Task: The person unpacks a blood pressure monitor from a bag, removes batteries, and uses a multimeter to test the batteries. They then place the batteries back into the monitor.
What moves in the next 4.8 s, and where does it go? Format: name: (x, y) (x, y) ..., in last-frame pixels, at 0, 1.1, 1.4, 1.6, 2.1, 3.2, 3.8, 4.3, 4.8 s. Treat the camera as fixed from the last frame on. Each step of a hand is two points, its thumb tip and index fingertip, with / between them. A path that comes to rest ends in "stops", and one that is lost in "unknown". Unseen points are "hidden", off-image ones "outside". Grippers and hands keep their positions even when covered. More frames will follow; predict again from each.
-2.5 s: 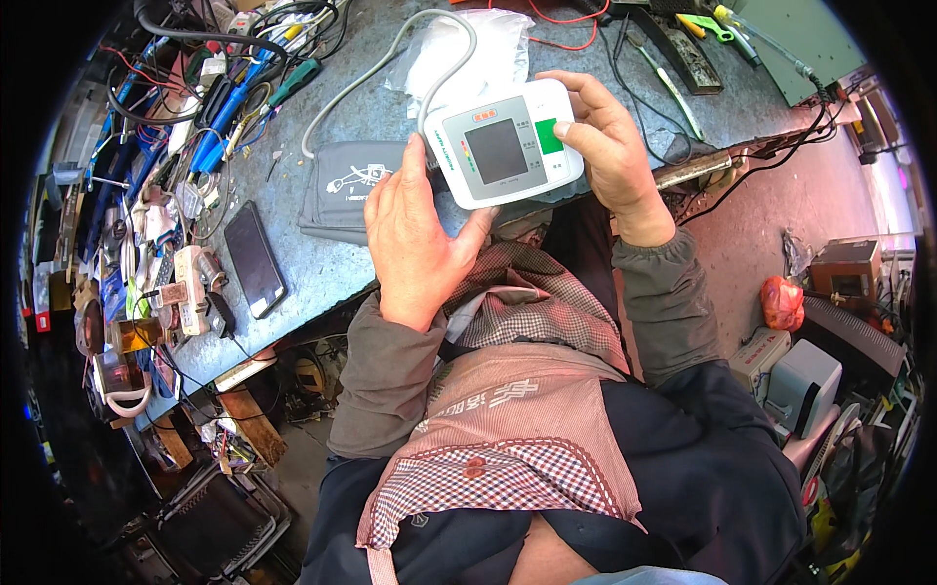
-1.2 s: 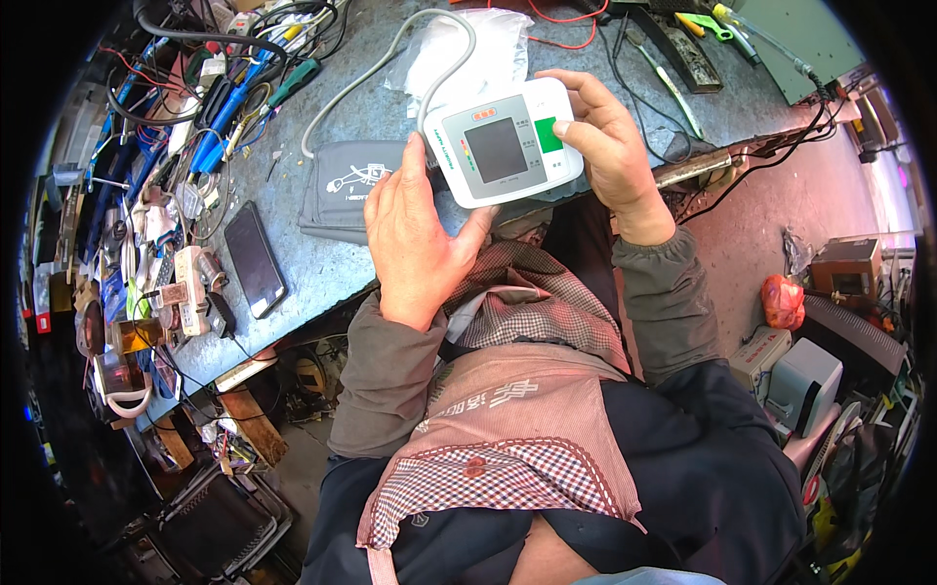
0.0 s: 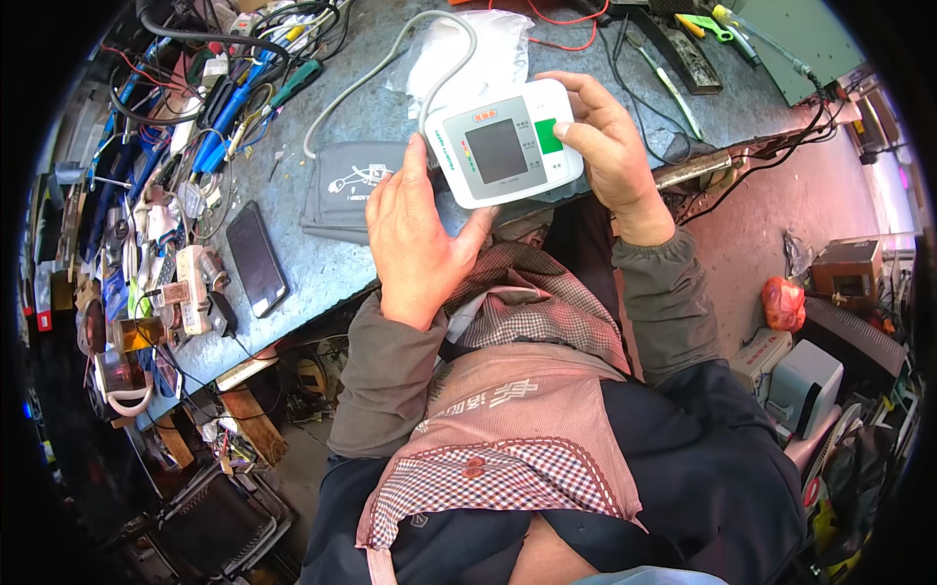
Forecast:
folded gray arm cuff: (347, 189) (347, 189) (347, 189) (364, 191) (294, 144) (261, 83) (282, 85) (286, 95) (285, 97)
left hand: (486, 208)/(414, 135) (427, 147)/(437, 131) (393, 161)/(374, 129) (358, 187)/(308, 155) (272, 162)/(259, 145) (246, 101)/(256, 93) (271, 93)/(276, 96) (280, 99)/(284, 104) (279, 103)/(283, 107)

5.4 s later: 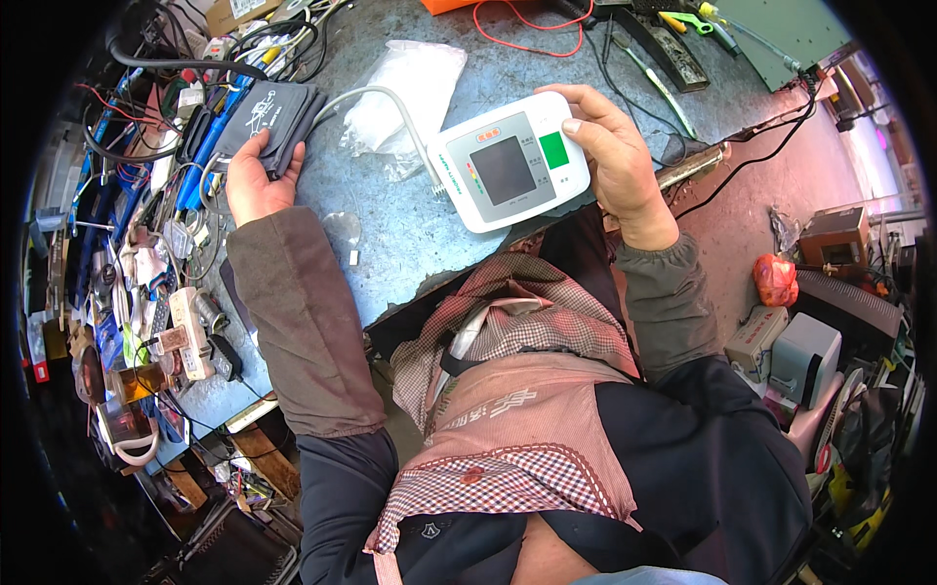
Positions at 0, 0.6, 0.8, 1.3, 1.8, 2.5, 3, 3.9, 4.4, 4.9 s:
white blood pressure monitor: hidden (509, 162) (509, 162) (509, 162) (508, 161) (509, 162) (508, 161) (509, 159) (508, 153) (406, 61)
folded gray arm cuff: (268, 124) (269, 124) (269, 124) (270, 124) (269, 124) (270, 123) (270, 124) (271, 121) (247, 141) (247, 141)
left hand: (262, 130)/(264, 133) (262, 129)/(263, 133) (263, 129)/(265, 133) (264, 129)/(266, 133) (264, 129)/(266, 133) (265, 128)/(267, 132) (265, 128)/(266, 132) (252, 132)/(227, 123) (324, 93)/(322, 84) (283, 81)/(385, 88)

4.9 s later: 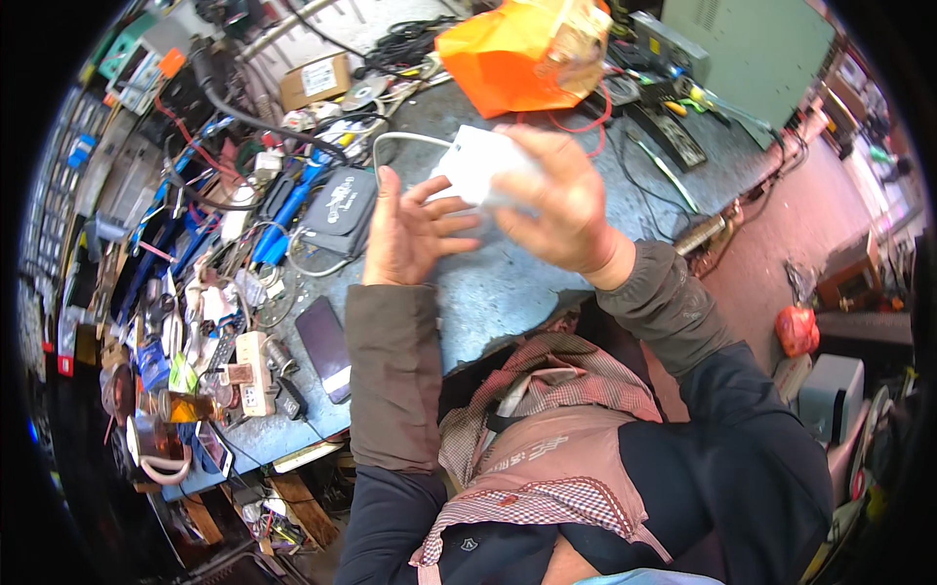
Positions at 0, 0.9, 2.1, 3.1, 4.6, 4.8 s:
white blood pressure monitor: (488, 170) (400, 189) (392, 190) stops
white battery cover: hidden (412, 181) (424, 177) (428, 173) (452, 158) (442, 162)
left hand: (377, 168)/(455, 183) (384, 190)/(383, 162) (418, 182)/(380, 162) (421, 174)/(381, 161) (352, 204)/(360, 163) (362, 200)/(373, 162)
right hand: (500, 199)/(492, 169) (436, 162)/(430, 149) (434, 172)/(441, 167) (436, 170)/(442, 163) (452, 144)/(452, 132) (441, 155)/(436, 140)

